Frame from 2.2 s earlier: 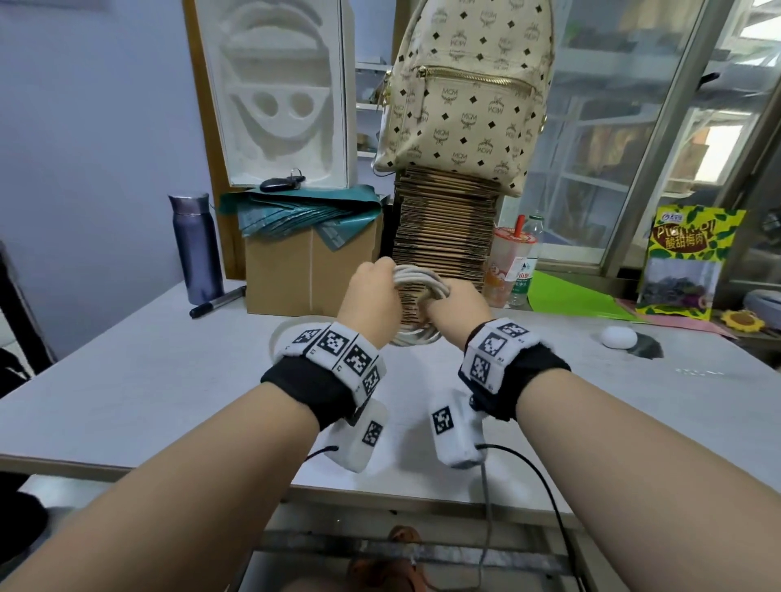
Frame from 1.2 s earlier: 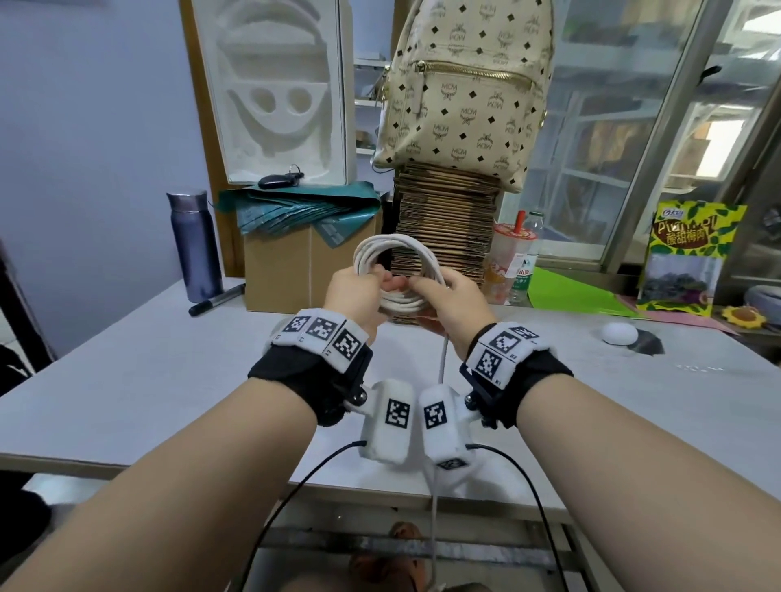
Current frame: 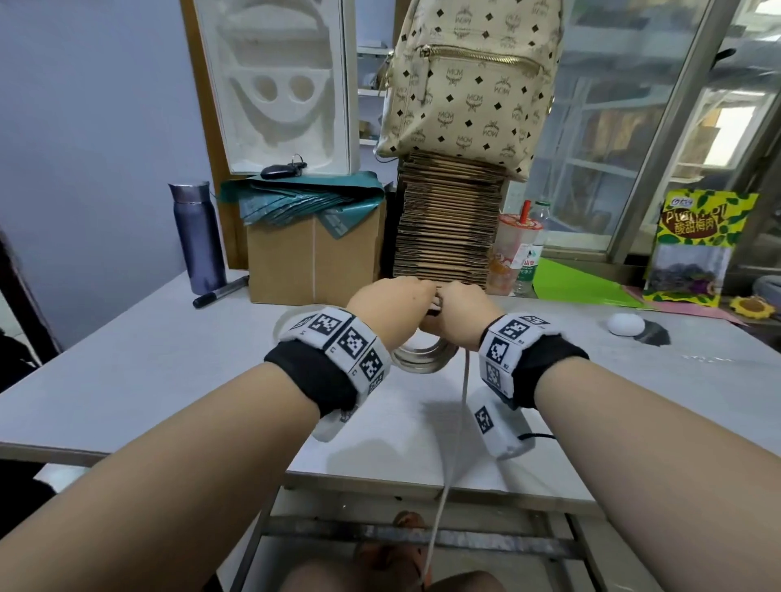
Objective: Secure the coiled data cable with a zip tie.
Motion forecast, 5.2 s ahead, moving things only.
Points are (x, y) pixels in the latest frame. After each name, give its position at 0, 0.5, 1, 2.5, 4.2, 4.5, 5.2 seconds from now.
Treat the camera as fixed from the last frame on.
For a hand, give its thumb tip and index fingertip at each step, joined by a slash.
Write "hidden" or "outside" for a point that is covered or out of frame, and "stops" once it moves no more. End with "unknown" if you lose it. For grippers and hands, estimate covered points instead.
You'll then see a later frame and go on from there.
white coiled data cable: (423, 344) (416, 282) (409, 291) (427, 310) (420, 292) (421, 288) (386, 306)
left hand: (407, 303)/(425, 289) (397, 282)/(406, 285) (384, 284)/(402, 285) (418, 287)/(431, 246) (415, 312)/(418, 317) (412, 303)/(409, 305) (370, 313)/(380, 307)
right hand: (420, 313)/(428, 314) (417, 269)/(418, 279) (420, 289)/(418, 284) (426, 289)/(416, 292) (420, 281)/(422, 276) (425, 278)/(426, 272) (383, 290)/(384, 298)

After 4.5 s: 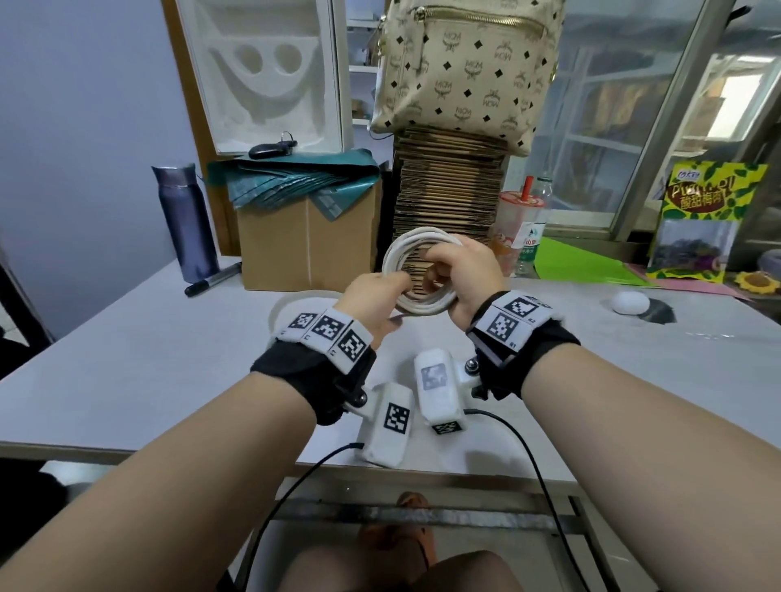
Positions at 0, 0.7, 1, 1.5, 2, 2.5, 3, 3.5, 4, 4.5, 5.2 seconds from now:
white coiled data cable: (421, 270) (385, 290) (325, 304) (285, 296) (298, 304) (367, 298) (400, 286) (403, 284) (399, 297) (409, 302) (436, 311)
white zip tie strap: (287, 299) (287, 299) (295, 319) (307, 346) (326, 343) (372, 296) (400, 276) (403, 287) (400, 286) (414, 301) (431, 358)
left hand: (412, 286)/(409, 288) (368, 297)/(379, 291) (314, 300)/(316, 303) (277, 285)/(270, 292) (292, 277)/(286, 290) (363, 275)/(368, 278) (388, 255)/(393, 269) (389, 256)/(396, 269) (386, 266)/(395, 285) (404, 287)/(382, 245) (436, 277)/(422, 279)
right hand: (425, 260)/(426, 253) (382, 273)/(382, 281) (358, 286)/(362, 308) (320, 354)/(316, 345) (334, 308)/(330, 306) (385, 287)/(381, 289) (430, 280)/(418, 275) (429, 267)/(424, 270) (412, 284)/(409, 251) (431, 290)/(418, 261) (441, 293)/(422, 258)

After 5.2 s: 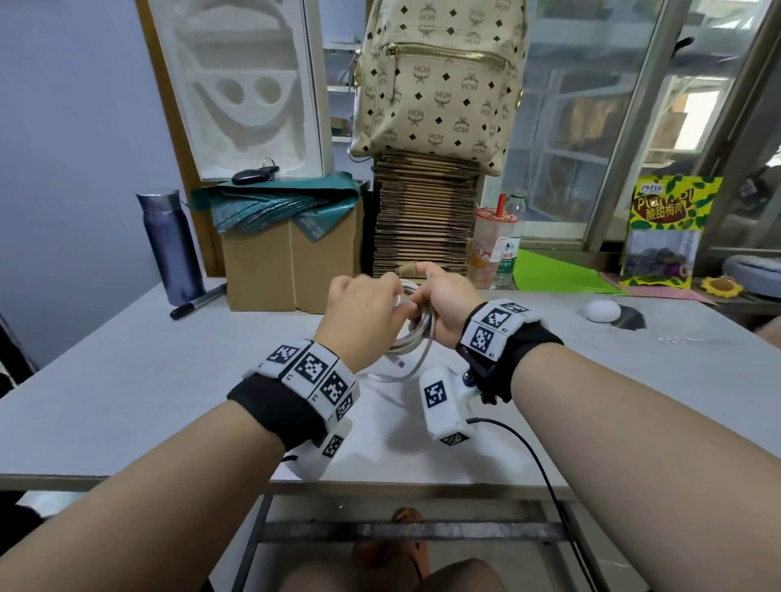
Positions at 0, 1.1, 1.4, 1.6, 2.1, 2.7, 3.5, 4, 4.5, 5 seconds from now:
white coiled data cable: (414, 327) (415, 333) (413, 346) (412, 347) (414, 352) (390, 362) (387, 352) (385, 356) (383, 356) (391, 349)
white zip tie strap: (409, 372) (415, 373) (406, 389) (391, 386) (379, 423) (399, 413) (405, 354) (416, 352) (351, 382) (383, 386)
left hand: (412, 295)/(399, 297) (423, 341)/(417, 284) (397, 330)/(417, 298) (392, 322)/(420, 294) (393, 333)/(431, 300) (402, 315)/(409, 312) (364, 282)/(378, 286) (370, 291)/(376, 293) (366, 297)/(363, 298) (370, 305)/(372, 315)
right hand: (418, 309)/(400, 277) (415, 301)/(391, 280) (415, 305)/(388, 290) (415, 311)/(382, 303) (417, 324)/(389, 305) (405, 291)/(386, 284) (392, 284)/(373, 305) (375, 308)/(372, 321) (362, 302)/(366, 324) (369, 298)/(372, 315)

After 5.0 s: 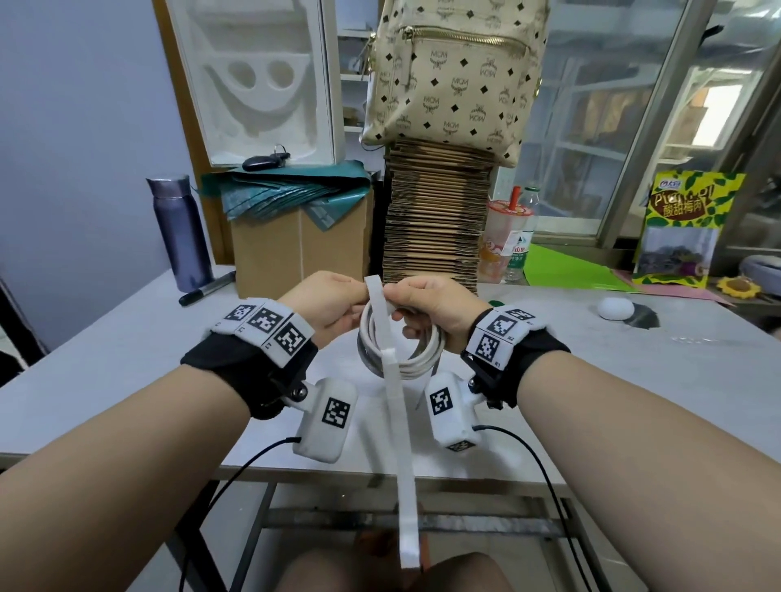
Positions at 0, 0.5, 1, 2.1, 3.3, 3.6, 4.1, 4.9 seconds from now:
white coiled data cable: (402, 341) (397, 323) (391, 320) (391, 337) (405, 346) (406, 348) (403, 341) (393, 317)
white zip tie strap: (393, 378) (346, 296) (391, 308) (403, 304) (426, 311) (422, 309) (413, 290) (398, 310)
left hand: (381, 296)/(383, 306) (382, 309)/(383, 317) (369, 262)/(386, 283) (389, 272)/(396, 285) (428, 304)/(424, 286) (424, 296)/(419, 299) (408, 289)/(395, 293) (392, 282)/(386, 286)
right hand: (380, 289)/(383, 306) (382, 275)/(372, 287) (385, 272)/(375, 288) (386, 288)/(385, 288) (399, 280)/(421, 308) (404, 291)/(417, 305) (399, 255)/(400, 292) (388, 319)/(391, 290)

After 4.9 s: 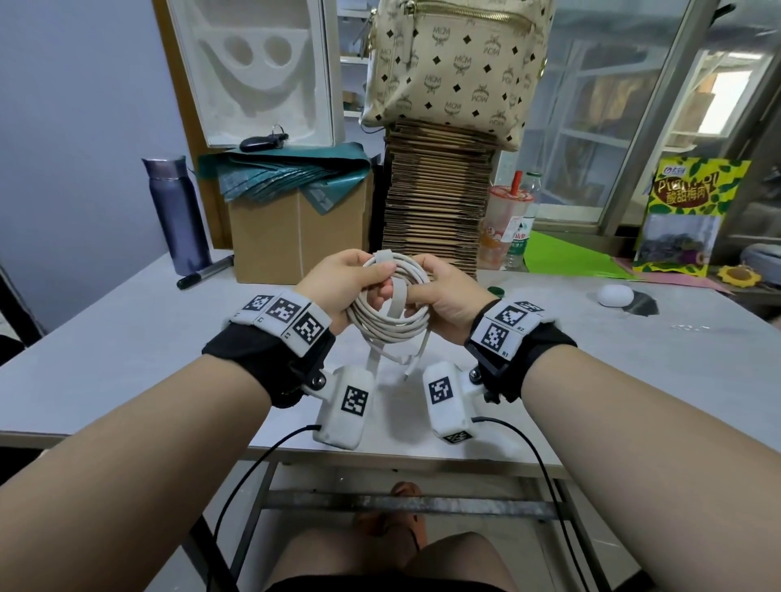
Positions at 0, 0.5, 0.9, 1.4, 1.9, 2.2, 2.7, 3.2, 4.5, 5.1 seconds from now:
white coiled data cable: (392, 300) (400, 324) (410, 316) (414, 318) (409, 313) (409, 319) (400, 321) (411, 329) (422, 334) (420, 353)
white zip tie strap: (397, 293) (398, 278) (412, 293) (425, 282) (403, 304) (412, 298) (406, 294) (438, 258) (420, 291) (417, 312)
left hand: (391, 264)/(385, 268) (395, 266)/(415, 276) (405, 268)/(424, 258) (414, 272)/(422, 253) (398, 266)/(409, 290) (399, 273)/(410, 289) (388, 277)/(396, 271) (408, 282)/(429, 278) (427, 305)/(432, 303) (431, 326)/(424, 331)
right hand: (387, 302)/(390, 273) (393, 270)/(394, 282) (407, 255)/(412, 289) (408, 259)/(418, 297) (416, 242)/(417, 278) (420, 250)/(411, 282) (413, 322)/(401, 287) (409, 274)/(403, 295) (422, 273)/(417, 300) (423, 301)/(419, 330)

